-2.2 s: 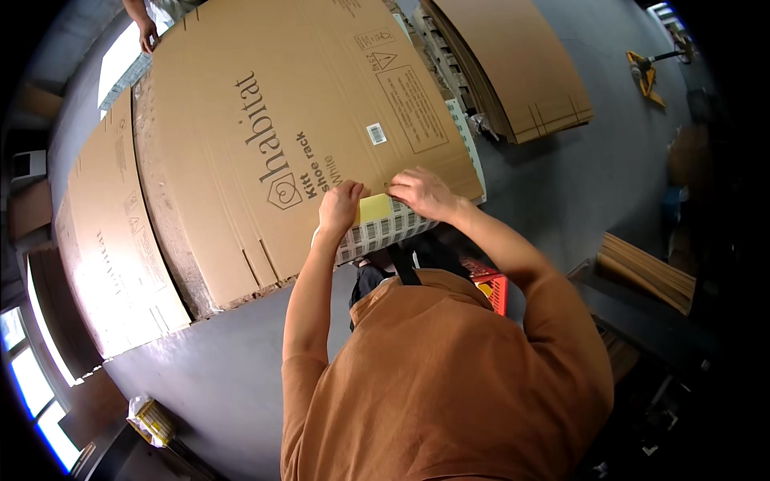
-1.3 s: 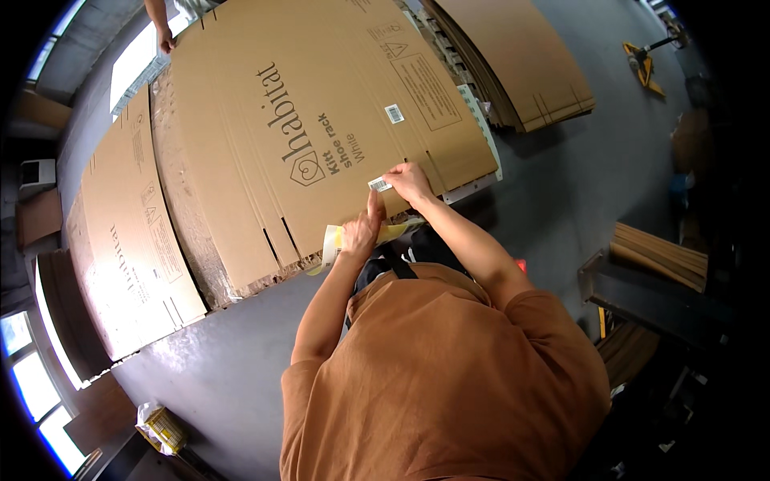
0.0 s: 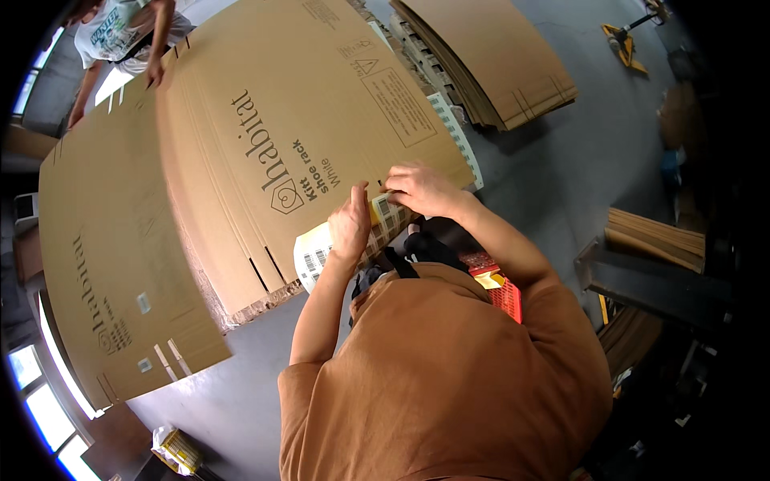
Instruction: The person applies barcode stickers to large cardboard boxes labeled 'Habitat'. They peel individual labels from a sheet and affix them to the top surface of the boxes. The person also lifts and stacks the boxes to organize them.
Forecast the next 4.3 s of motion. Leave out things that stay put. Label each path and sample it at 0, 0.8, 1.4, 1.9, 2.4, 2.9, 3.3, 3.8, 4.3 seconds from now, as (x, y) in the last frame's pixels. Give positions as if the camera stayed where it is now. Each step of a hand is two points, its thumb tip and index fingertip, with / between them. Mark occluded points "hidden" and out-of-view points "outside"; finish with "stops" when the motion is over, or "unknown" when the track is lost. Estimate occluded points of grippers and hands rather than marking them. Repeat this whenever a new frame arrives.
barcode sticker sheet: (355, 238) (356, 222) (360, 222) (352, 265) (340, 270) (343, 262) (353, 261) (345, 253) (361, 238)
white barcode label: (384, 207) (365, 131) (364, 139) (365, 137) (365, 137) (365, 137) (365, 137) (365, 137) hidden
white barcode label: hidden (389, 140) (389, 147) (377, 162) (356, 209) (356, 210) (356, 210) (356, 210) hidden
left hand: (363, 198)/(363, 187) (354, 183)/(353, 177) (381, 173)/(371, 153) (363, 232)/(359, 212) (359, 239)/(352, 217) (370, 231)/(357, 205) (349, 235)/(341, 221) (355, 211)/(348, 221) (364, 194)/(358, 210)
right hand: (391, 199)/(391, 191) (370, 126)/(372, 125) (368, 141)/(370, 137) (387, 159)/(390, 136) (362, 203)/(367, 185) (356, 169)/(358, 145) (367, 191)/(367, 169) (379, 220)/(376, 210) (392, 201)/(391, 197)

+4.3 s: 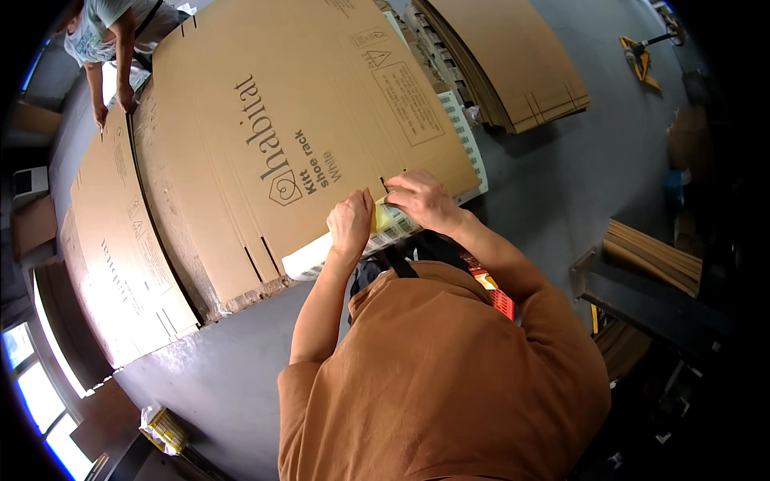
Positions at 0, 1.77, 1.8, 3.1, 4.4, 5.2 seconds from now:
barcode sticker sheet: (361, 237) (355, 222) (354, 219) (397, 262) (387, 245) (418, 240)
white barcode label: hidden hidden hidden hidden (355, 202) (332, 214)
left hand: (368, 191)/(360, 207) (334, 172)/(316, 158) (327, 172)/(309, 159) (359, 233)/(358, 242) (369, 230)/(363, 226) (373, 225)/(374, 225)
right hand: (395, 201)/(395, 198) (385, 200)/(372, 164) (387, 197)/(374, 163) (369, 243)/(375, 236) (362, 198)/(368, 198) (399, 228)/(401, 219)

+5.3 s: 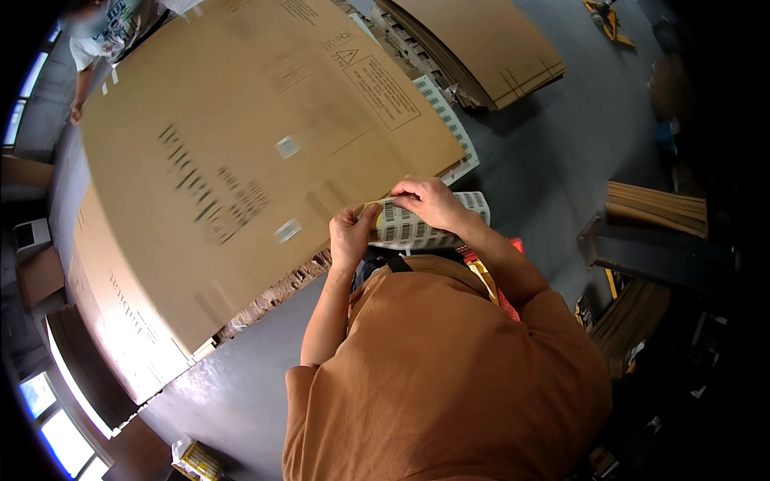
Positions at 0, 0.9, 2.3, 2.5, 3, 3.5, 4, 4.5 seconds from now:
barcode sticker sheet: (419, 221) (422, 186) (404, 230) (405, 230) (394, 218) (395, 206) (402, 196) (393, 187)
white barcode label: hidden (377, 119) (353, 194) (351, 194) (349, 195) (349, 195) (349, 195) hidden
left hand: (375, 205)/(376, 207) (382, 161)/(377, 159) (370, 224)/(365, 219) (365, 219)/(357, 211) (349, 218)/(350, 220) (376, 202)/(371, 193) (378, 178)/(375, 185) (355, 166)/(352, 174)
right hand: (396, 204)/(397, 195) (358, 115)/(357, 116) (359, 186)/(363, 172) (359, 186)/(363, 173) (376, 196)/(378, 184) (407, 202)/(404, 191) (404, 170)/(400, 168) (375, 134)/(374, 133)

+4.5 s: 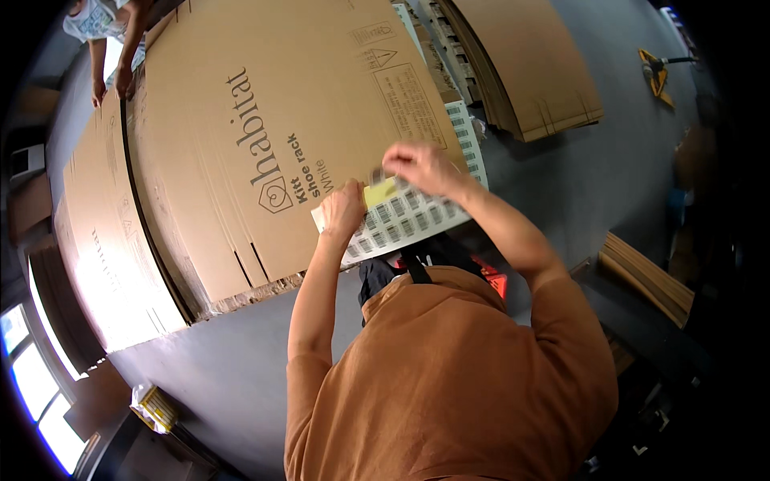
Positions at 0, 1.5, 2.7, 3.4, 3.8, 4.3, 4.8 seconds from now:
barcode sticker sheet: (395, 216) (366, 263) (362, 261) (355, 263) (366, 256) (368, 223) (373, 218)
white barcode label: (378, 176) (371, 136) (371, 136) (371, 136) hidden hidden hidden
white barcode label: (402, 183) (361, 209) (345, 215) (345, 215) hidden hidden hidden
white barcode label: hidden hidden hidden hidden hidden (378, 162) (368, 141)
white barcode label: hidden hidden hidden hidden hidden (402, 168) (392, 140)
left hand: (360, 185)/(355, 191) (356, 244)/(351, 245) (349, 240)/(337, 219) (361, 232)/(353, 242) (370, 213)/(360, 223) (360, 189)/(352, 194) (378, 176)/(369, 150)
right hand: (390, 167)/(389, 164) (367, 205)/(372, 190) (371, 177)/(386, 138) (386, 247)/(384, 237) (404, 231)/(399, 229) (382, 151)/(384, 148) (369, 132)/(370, 132)

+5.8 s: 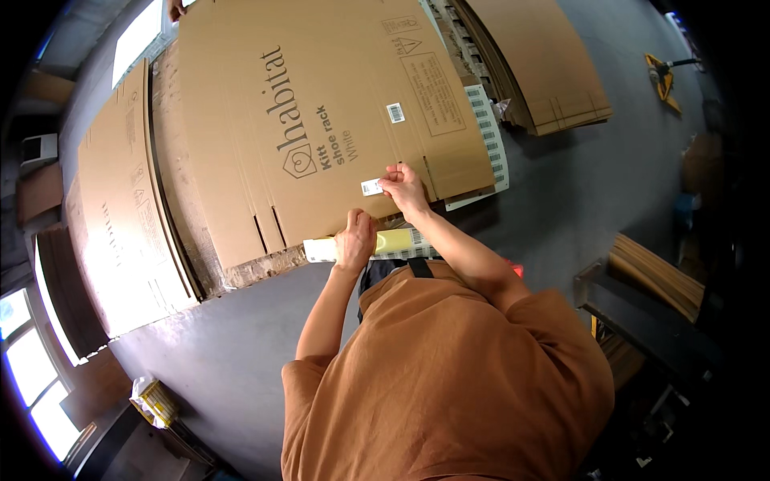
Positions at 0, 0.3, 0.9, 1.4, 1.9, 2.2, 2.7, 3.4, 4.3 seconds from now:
barcode sticker sheet: (377, 245) (373, 240) (379, 232) (365, 238) (367, 221) (368, 218) (372, 214) (373, 197) (338, 260)
white barcode label: hidden hidden hidden hidden hidden hidden (412, 172) (397, 118) (396, 117)
white barcode label: hidden hidden hidden hidden hidden hidden hidden (414, 125) (376, 188)
left hand: (372, 223)/(368, 216) (373, 215)/(366, 190) (382, 205)/(376, 182) (352, 200)/(349, 202) (386, 185)/(384, 184) (392, 178)/(389, 178) (379, 176)/(373, 178) (408, 155)/(396, 129) (364, 227)/(359, 221)
right hand: (379, 181)/(387, 169) (376, 181)/(382, 170) (382, 145)/(391, 118) (412, 215)/(406, 205) (417, 195)/(417, 187) (422, 190)/(423, 186) (417, 170)/(417, 168) (399, 113)/(397, 114) (384, 185)/(391, 170)

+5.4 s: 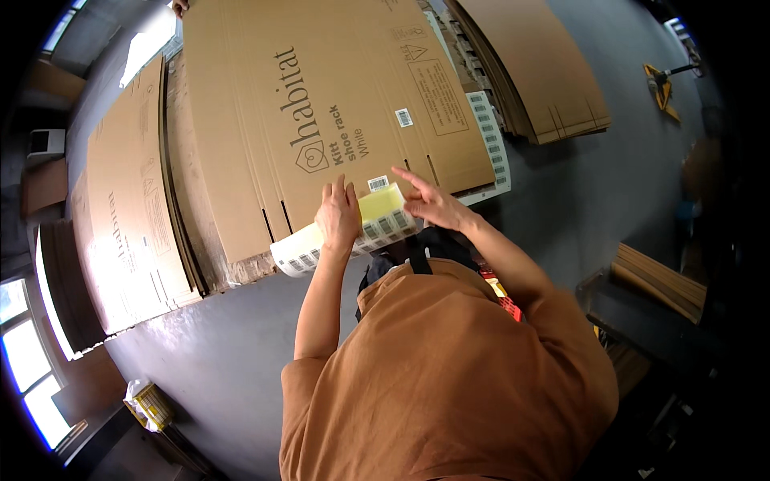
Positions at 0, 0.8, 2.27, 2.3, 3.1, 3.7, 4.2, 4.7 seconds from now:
barcode sticker sheet: (346, 228) (430, 199) (462, 215) (463, 215) (441, 196) (448, 194) (451, 203) (419, 237)
white barcode label: hidden hidden hidden hidden (412, 131) (401, 124) stops
white barcode label: hidden hidden hidden hidden (429, 144) (421, 129) (412, 115) (377, 190)
left hand: (353, 187)/(345, 177) (364, 216)/(353, 181) (406, 184)/(407, 195) (405, 183)/(407, 195) (388, 171)/(387, 178) (411, 160)/(407, 139) (416, 160)/(414, 147) (379, 225)/(376, 216)
right hand: (401, 209)/(394, 174) (492, 195)/(489, 166) (429, 188)/(431, 181) (429, 188)/(431, 181) (420, 126)/(420, 126) (404, 120)/(404, 120) (404, 103)/(412, 89) (384, 183)/(392, 174)

